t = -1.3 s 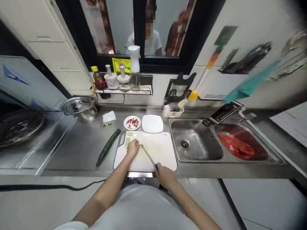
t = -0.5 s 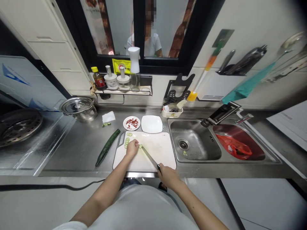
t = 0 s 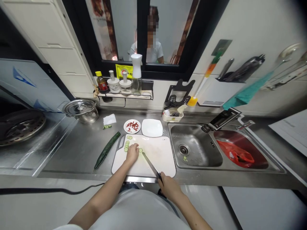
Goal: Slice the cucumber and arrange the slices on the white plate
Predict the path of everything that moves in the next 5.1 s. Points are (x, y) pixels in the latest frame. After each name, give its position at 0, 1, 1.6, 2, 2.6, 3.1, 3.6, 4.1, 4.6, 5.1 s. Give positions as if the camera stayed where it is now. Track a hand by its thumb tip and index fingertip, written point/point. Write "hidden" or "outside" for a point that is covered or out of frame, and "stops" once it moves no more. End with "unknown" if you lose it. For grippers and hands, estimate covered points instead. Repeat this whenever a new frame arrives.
black-handled kitchen cleaver: (153, 167) (154, 159) (154, 159) (155, 158) (155, 158) (155, 159) (152, 162) stops
cucumber slice: (141, 150) (139, 153) (126, 150) (125, 151) hidden hidden (126, 151) stops
cucumber slice: (130, 137) (130, 137) (130, 137) (130, 137) (130, 138) (138, 144) (142, 150) stops
left hand: (136, 148)/(138, 146) (137, 153)/(137, 154) (124, 151)/(125, 151) (125, 150)/(126, 148) (129, 138)/(129, 137) (136, 143)/(136, 142) (138, 148)/(140, 147) stops
right hand: (161, 179)/(160, 179) (158, 168)/(159, 169) (158, 168)/(159, 169) (158, 168)/(159, 168) (158, 167)/(159, 168) (158, 168)/(159, 168) (157, 172)/(158, 172) stops

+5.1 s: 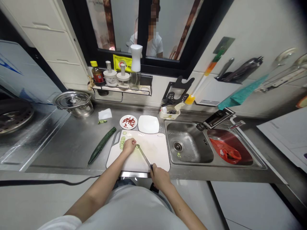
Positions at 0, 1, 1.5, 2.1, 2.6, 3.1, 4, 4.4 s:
black-handled kitchen cleaver: (146, 159) (148, 158) (148, 158) (149, 161) (151, 165) (150, 162) (152, 153) (152, 152)
left hand: (134, 144)/(136, 143) (135, 144)/(136, 143) (134, 144)/(135, 143) (134, 144)/(135, 143) (135, 144)/(136, 143) (137, 146)/(137, 144) (137, 147)/(137, 145) (139, 149)/(138, 150)
right hand: (153, 169)/(153, 169) (155, 168)/(155, 166) (154, 169)/(154, 167) (157, 172)/(157, 170) (158, 176)/(157, 174) (157, 174)/(157, 174) (154, 161)/(155, 162) (154, 160)/(154, 161)

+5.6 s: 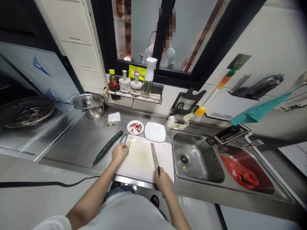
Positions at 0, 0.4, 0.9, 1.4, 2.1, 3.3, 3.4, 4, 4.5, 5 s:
black-handled kitchen cleaver: (156, 160) (156, 160) (156, 161) (155, 160) (156, 161) (151, 169) (150, 169) (150, 169) (149, 167) (151, 166)
cucumber slice: (130, 137) (130, 137) (130, 137) (138, 143) (142, 153) stops
right hand: (157, 170)/(158, 172) (157, 170)/(158, 172) (157, 170)/(158, 172) (157, 171)/(158, 172) (157, 171)/(158, 173) (154, 180)/(156, 180) (154, 180)/(155, 180) (154, 181)/(155, 181) (153, 180)/(154, 180) (158, 178)/(159, 177)

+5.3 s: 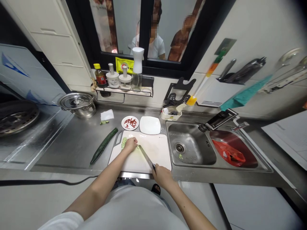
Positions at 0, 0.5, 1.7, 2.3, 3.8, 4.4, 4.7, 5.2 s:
black-handled kitchen cleaver: (148, 159) (148, 159) (150, 163) (151, 164) (167, 157) (166, 154) stops
cucumber slice: (139, 146) (138, 146) (140, 147) (141, 148) (122, 152) (124, 146) stops
left hand: (136, 145)/(136, 143) (136, 145)/(136, 143) (137, 145)/(138, 144) (137, 146)/(138, 146) (122, 152)/(122, 152) (131, 148)/(131, 148) (138, 138)/(137, 136) (142, 131)/(141, 131)
right hand: (154, 169)/(155, 169) (154, 169)/(154, 169) (156, 173)/(157, 173) (156, 174)/(156, 174) (167, 160)/(168, 161) (167, 160)/(170, 161) (168, 145)/(169, 143) (163, 130)/(163, 131)

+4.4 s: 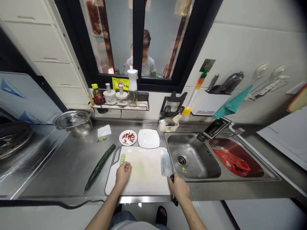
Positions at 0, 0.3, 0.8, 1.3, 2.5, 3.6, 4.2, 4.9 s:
white square plate: (149, 139) (149, 139) (149, 138) (150, 138) (144, 167) stops
cucumber slice: (121, 164) (121, 164) (121, 164) (121, 164) (121, 164) (121, 164) (120, 172) (125, 167)
left hand: (129, 166)/(130, 166) (136, 154)/(135, 152) (140, 146)/(140, 146) (140, 146)/(141, 145) (133, 177)/(129, 178) (128, 179)/(128, 181) (120, 172)/(119, 173) (125, 168)/(123, 169)
right hand: (170, 176)/(173, 177) (168, 159)/(170, 157) (161, 143)/(162, 144) (160, 143)/(160, 145) (157, 172)/(159, 177) (157, 175)/(158, 179) (157, 175)/(158, 179) (157, 173)/(158, 170)

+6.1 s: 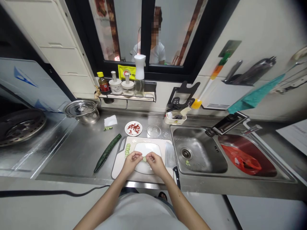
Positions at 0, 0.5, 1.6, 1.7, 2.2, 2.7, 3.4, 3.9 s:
cucumber slice: (144, 159) (145, 154) (145, 153) (146, 153) (146, 149) stops
left hand: (143, 156)/(141, 155) (145, 150)/(144, 152) (147, 151)/(144, 147) (147, 151)/(145, 147) (144, 149)/(145, 146) (144, 148)/(146, 147) stops
right hand: (147, 157)/(146, 159) (148, 152)/(146, 153) (147, 152)/(146, 155) (148, 152)/(146, 155) (149, 149)/(147, 151) stops

